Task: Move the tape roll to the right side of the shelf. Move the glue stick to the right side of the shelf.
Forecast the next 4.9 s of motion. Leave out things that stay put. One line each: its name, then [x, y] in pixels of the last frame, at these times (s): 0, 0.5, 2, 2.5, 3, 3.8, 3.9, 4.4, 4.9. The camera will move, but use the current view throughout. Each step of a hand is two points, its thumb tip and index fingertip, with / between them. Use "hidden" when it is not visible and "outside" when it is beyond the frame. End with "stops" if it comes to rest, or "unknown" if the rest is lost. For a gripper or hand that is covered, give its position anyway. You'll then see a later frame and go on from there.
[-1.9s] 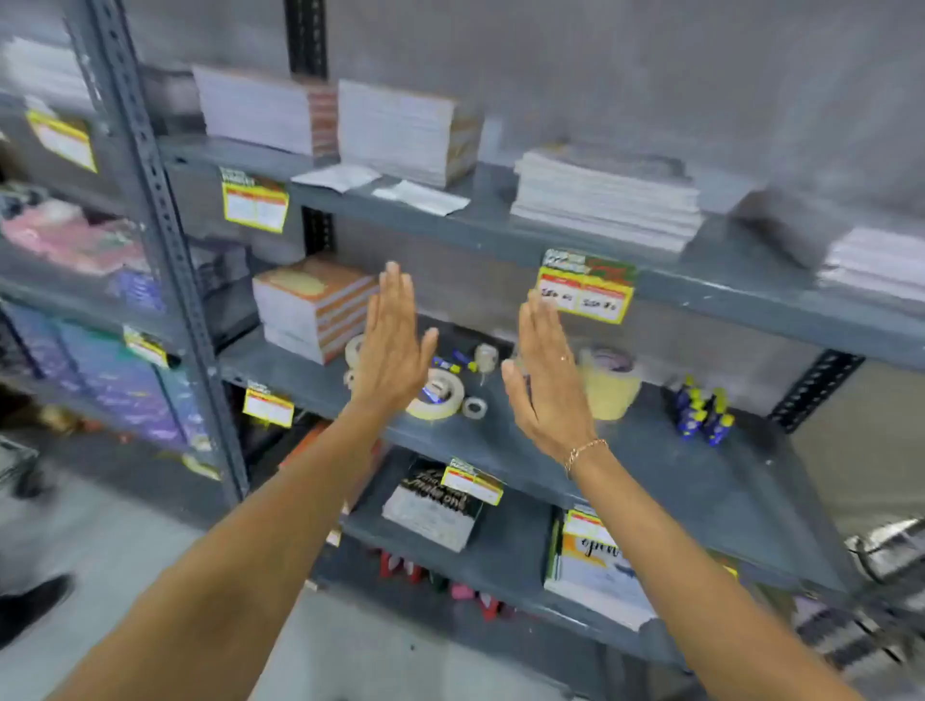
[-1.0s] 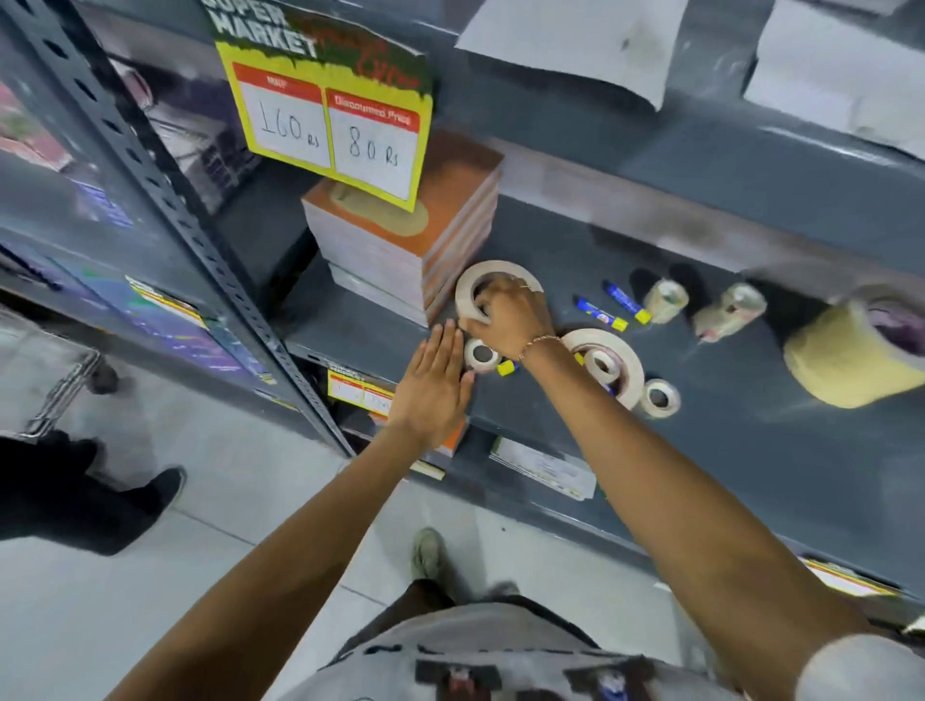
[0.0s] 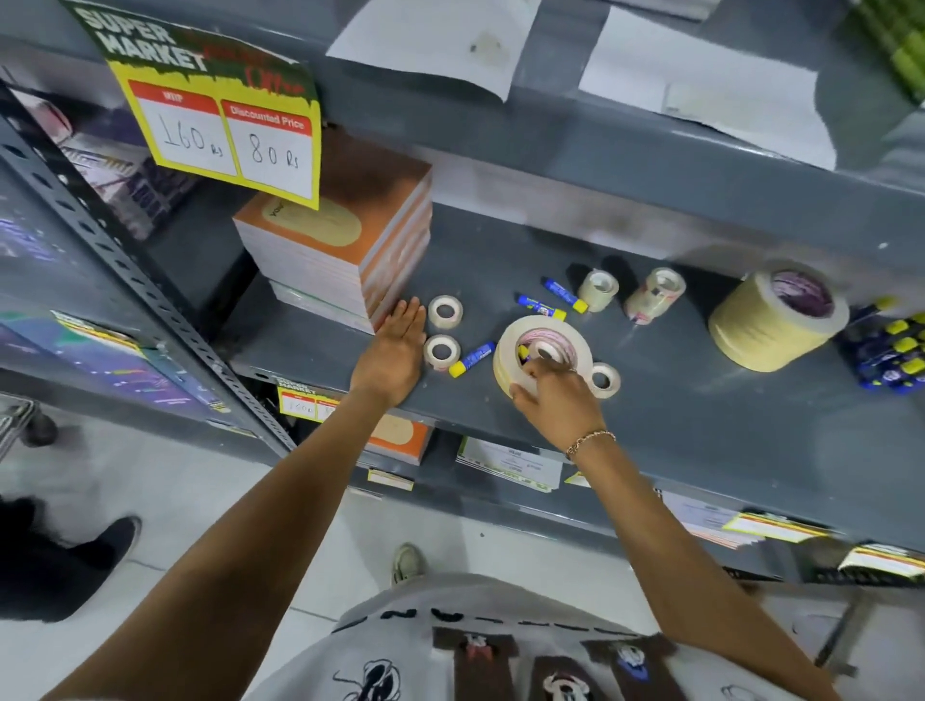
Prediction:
large masking tape roll: [545, 354] [543, 354] [779, 409] stops
large masking tape roll: [532, 370] [530, 368] [766, 422] stops
small white tape roll: [603, 380] [603, 380] [532, 359] [454, 345] [446, 310] [545, 301] [616, 323] [654, 351] [654, 351]
left hand: [416, 337]/[414, 303] [431, 338]/[420, 302] [436, 336]/[421, 300] [427, 331]/[419, 298] [428, 332]/[419, 299] [442, 323]/[424, 290] [451, 320]/[434, 287] stops
right hand: [512, 387]/[530, 371] [512, 396]/[530, 370] [523, 374]/[515, 353] [445, 370]/[441, 337] [452, 315]/[441, 295] [536, 318]/[529, 299] [609, 336]/[605, 324] [567, 347]/[574, 334] [530, 373]/[535, 361]

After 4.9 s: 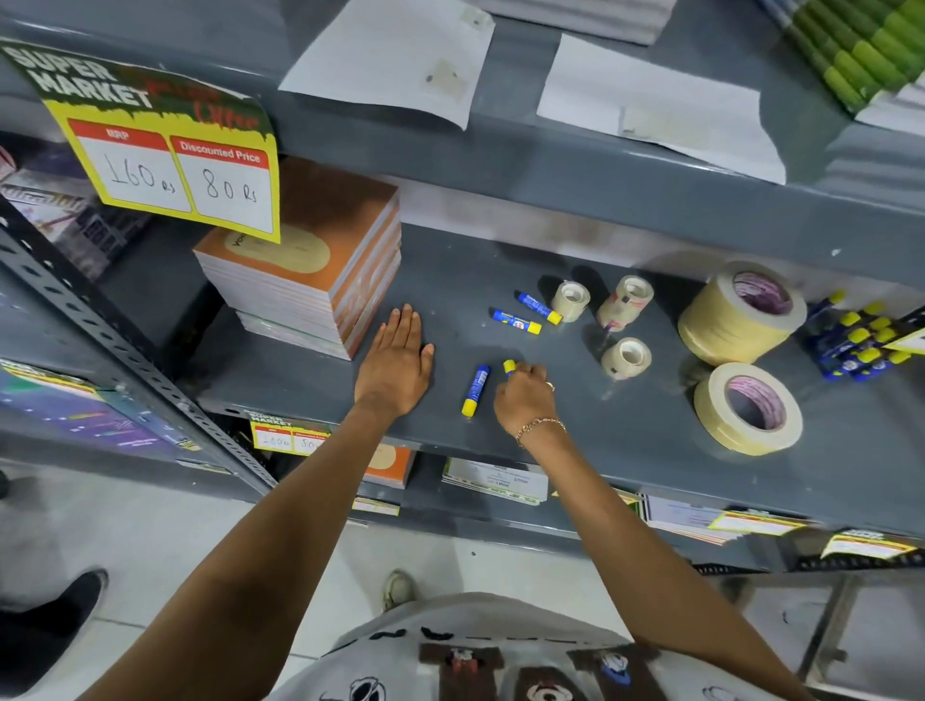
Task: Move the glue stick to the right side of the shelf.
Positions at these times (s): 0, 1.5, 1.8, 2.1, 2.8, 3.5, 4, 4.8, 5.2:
blue glue stick with yellow cap: [476, 390] [817, 427] [809, 421] [809, 421] [809, 421] [809, 421] [809, 421] [809, 421] hidden
blue glue stick with yellow cap: [512, 370] [805, 406] stops
blue glue stick with yellow cap: [516, 321] [516, 321] [516, 321] [516, 321] [516, 321] [505, 332] [622, 362] [814, 412] [813, 409]
blue glue stick with yellow cap: [538, 306] [538, 306] [538, 306] [538, 306] [528, 299] hidden hidden [822, 410] [822, 408]
left hand: [426, 345]/[410, 312] [606, 400]/[567, 364] [606, 399]/[566, 363] [544, 378]/[487, 343] [487, 346]/[448, 300] [486, 344]/[447, 302] [587, 378]/[545, 347] [592, 380]/[551, 348] [589, 380]/[531, 340]
right hand: [510, 388]/[514, 375] [802, 397]/[794, 412] [803, 400]/[797, 403] [821, 354]/[810, 347] [539, 306]/[540, 301] [510, 337]/[526, 327] unknown

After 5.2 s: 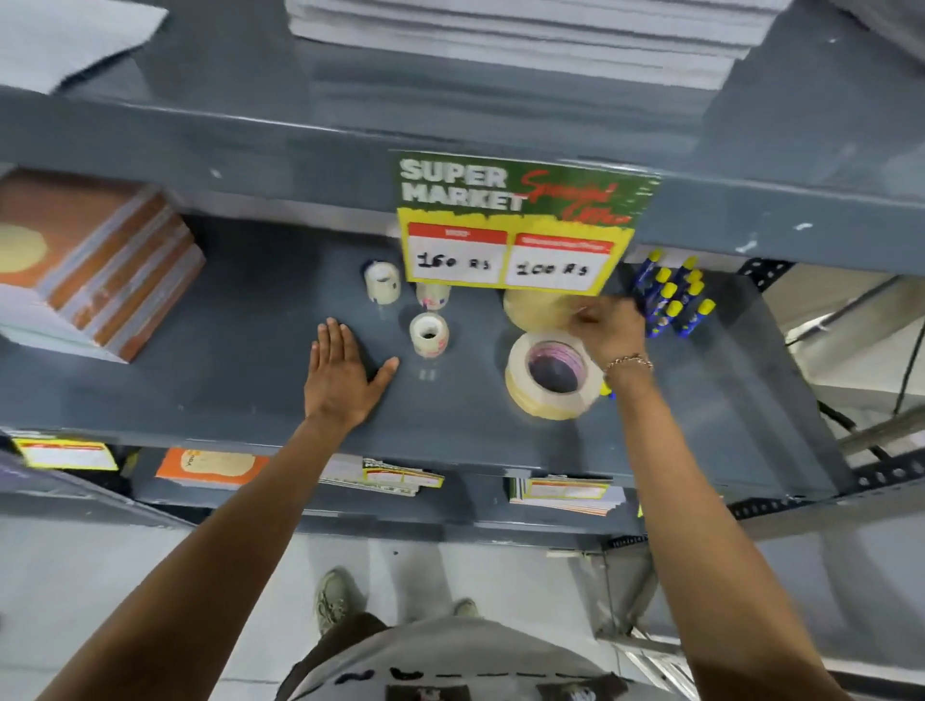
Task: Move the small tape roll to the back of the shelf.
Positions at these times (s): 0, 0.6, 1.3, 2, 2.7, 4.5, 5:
small white tape roll: [429, 334] [420, 330] [414, 334] [414, 335] [414, 335] hidden [434, 257]
left hand: [393, 360]/[337, 325] [345, 335]/[299, 292] [343, 334]/[298, 292] [342, 332]/[299, 290] [310, 330]/[300, 290] [311, 330]/[300, 290] [354, 350]/[347, 313]
right hand: [571, 320]/[568, 314] [414, 333]/[432, 316] [409, 328]/[423, 312] [360, 287]/[374, 268] [366, 292]/[368, 275] unknown

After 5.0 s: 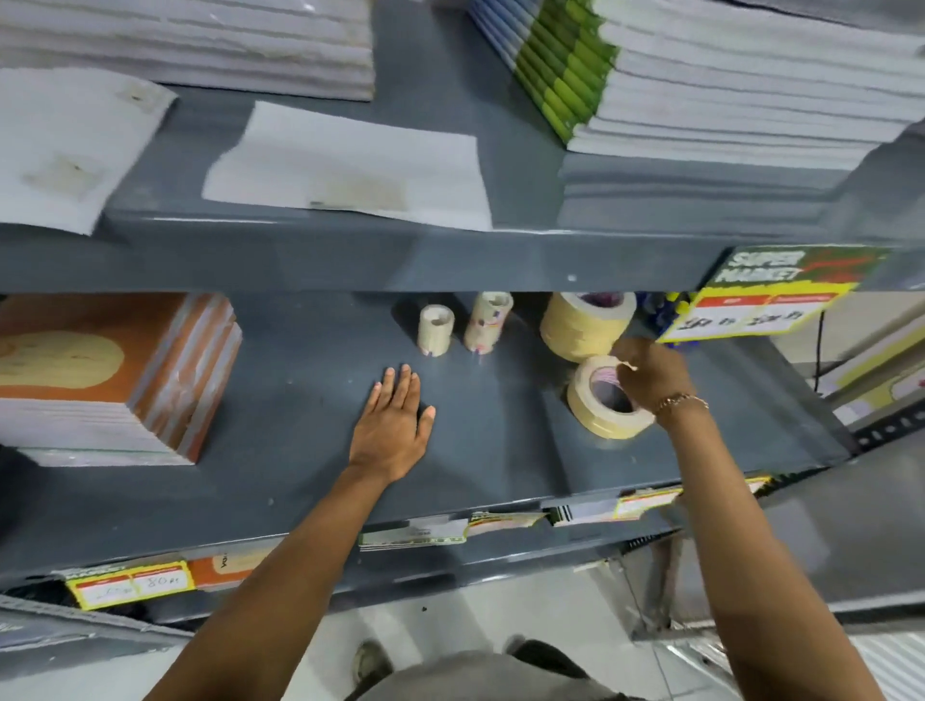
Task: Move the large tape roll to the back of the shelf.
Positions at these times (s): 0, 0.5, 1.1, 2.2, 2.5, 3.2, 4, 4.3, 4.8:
large masking tape roll: [610, 395] [632, 393] [631, 296] [602, 305] hidden hidden hidden hidden hidden
large masking tape roll: [604, 409] [616, 406] [617, 314] [602, 317] hidden hidden hidden hidden hidden
blue glue stick with yellow cap: hidden [679, 388] [679, 388] [631, 372] [753, 349] [725, 339] stops
blue glue stick with yellow cap: [669, 377] [669, 377] [669, 377] [669, 377] [669, 377] [669, 377] [730, 352] [711, 349] [700, 345]
left hand: [428, 406]/[409, 370] [538, 403]/[504, 372] [541, 399]/[512, 370] [540, 397]/[507, 369] [585, 381]/[541, 358] stops
right hand: [632, 370]/[620, 356] [602, 432]/[598, 397] [638, 309]/[616, 287] [633, 383]/[636, 382] [736, 353]/[734, 354] [708, 359]/[718, 358] [728, 352]/[729, 352] [699, 357]/[700, 365] [681, 359]/[684, 365]

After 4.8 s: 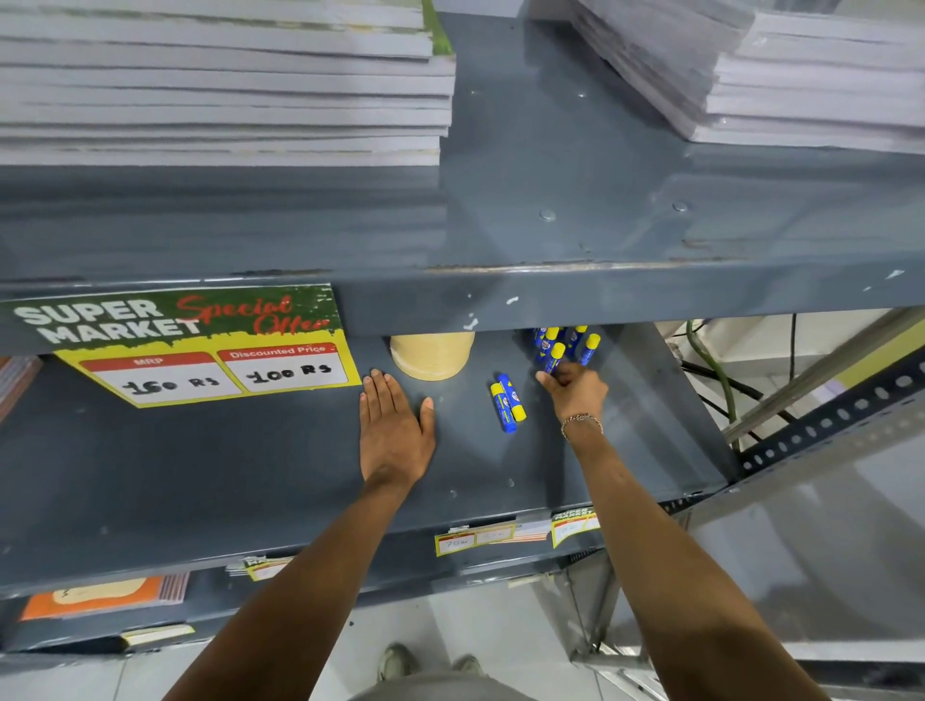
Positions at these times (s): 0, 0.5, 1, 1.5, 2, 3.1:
blue glue stick with yellow cap: [503, 406] [503, 406] [503, 406] [503, 406] [446, 424] [561, 379]
blue glue stick with yellow cap: [512, 397] [518, 395] [616, 386] [599, 369] stops
right hand: [537, 374]/[546, 380] [526, 398]/[533, 416] [598, 386]/[605, 392] [572, 386]/[594, 394] [434, 432]/[454, 434] [559, 409]/[568, 399]

